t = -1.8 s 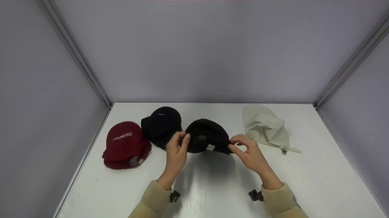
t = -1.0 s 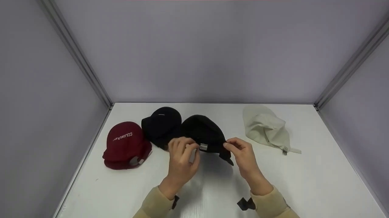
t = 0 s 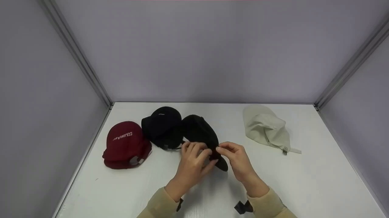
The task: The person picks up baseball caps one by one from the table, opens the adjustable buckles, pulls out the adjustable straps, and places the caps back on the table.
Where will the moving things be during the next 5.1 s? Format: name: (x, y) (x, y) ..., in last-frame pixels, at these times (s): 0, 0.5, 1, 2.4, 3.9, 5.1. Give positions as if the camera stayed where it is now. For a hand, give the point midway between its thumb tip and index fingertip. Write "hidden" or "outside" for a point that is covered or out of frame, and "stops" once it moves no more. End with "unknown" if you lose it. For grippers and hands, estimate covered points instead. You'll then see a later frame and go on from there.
black cap with white R logo: (202, 135) (203, 134) (203, 134) (206, 137) (209, 138) (210, 141)
left hand: (213, 157) (211, 159) (204, 149) (209, 148) (205, 147) (212, 145)
right hand: (215, 149) (215, 148) (218, 148) (216, 149) (226, 148) (225, 148)

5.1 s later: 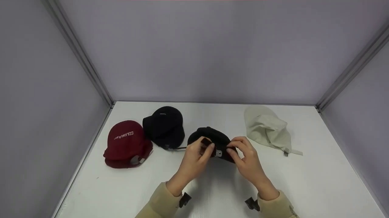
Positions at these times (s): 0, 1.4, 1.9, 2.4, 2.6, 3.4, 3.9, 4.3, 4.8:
left hand: (214, 146) (209, 139) (212, 142) (211, 142) (211, 142) (210, 146) (210, 146) (207, 148) (208, 157)
right hand: (226, 149) (217, 146) (219, 142) (218, 141) (218, 141) (220, 141) (225, 140) (228, 139) (229, 140)

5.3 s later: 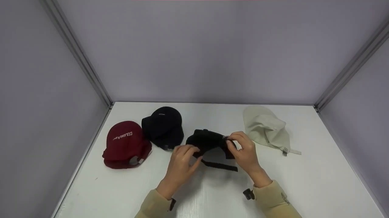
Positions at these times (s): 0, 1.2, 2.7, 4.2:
black cap with white R logo: (210, 141) (211, 149) (217, 140) (221, 131)
left hand: (200, 154) (196, 145) (204, 161) (216, 145)
right hand: (227, 140) (228, 152) (231, 135) (227, 138)

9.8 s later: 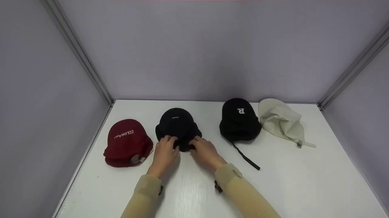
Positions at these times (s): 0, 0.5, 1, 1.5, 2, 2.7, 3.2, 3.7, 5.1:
dark navy cap with small lettering: (178, 129) (181, 130) (184, 133) (190, 136) (192, 139) (193, 141) (192, 143) stops
left hand: (177, 142) (179, 144) (181, 143) (185, 143) (187, 145) (202, 153) (203, 151) (193, 143) (190, 140)
right hand: (189, 147) (194, 148) (199, 150) (204, 149) (207, 146) (207, 143) (206, 144) (216, 141) (203, 146)

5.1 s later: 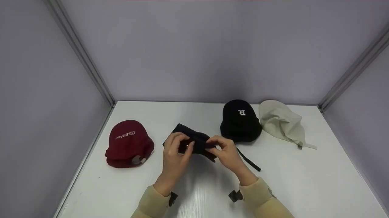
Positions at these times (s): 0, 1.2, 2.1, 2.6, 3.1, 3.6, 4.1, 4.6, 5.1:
dark navy cap with small lettering: (191, 142) (194, 142) (198, 141) (198, 141) (201, 142) (201, 141) (201, 141) (204, 141) (205, 141)
left hand: (191, 141) (190, 143) (195, 145) (194, 147) (195, 148) (188, 144) (189, 143) (193, 144) (195, 147)
right hand: (204, 147) (207, 147) (204, 148) (205, 149) (208, 150) (211, 148) stops

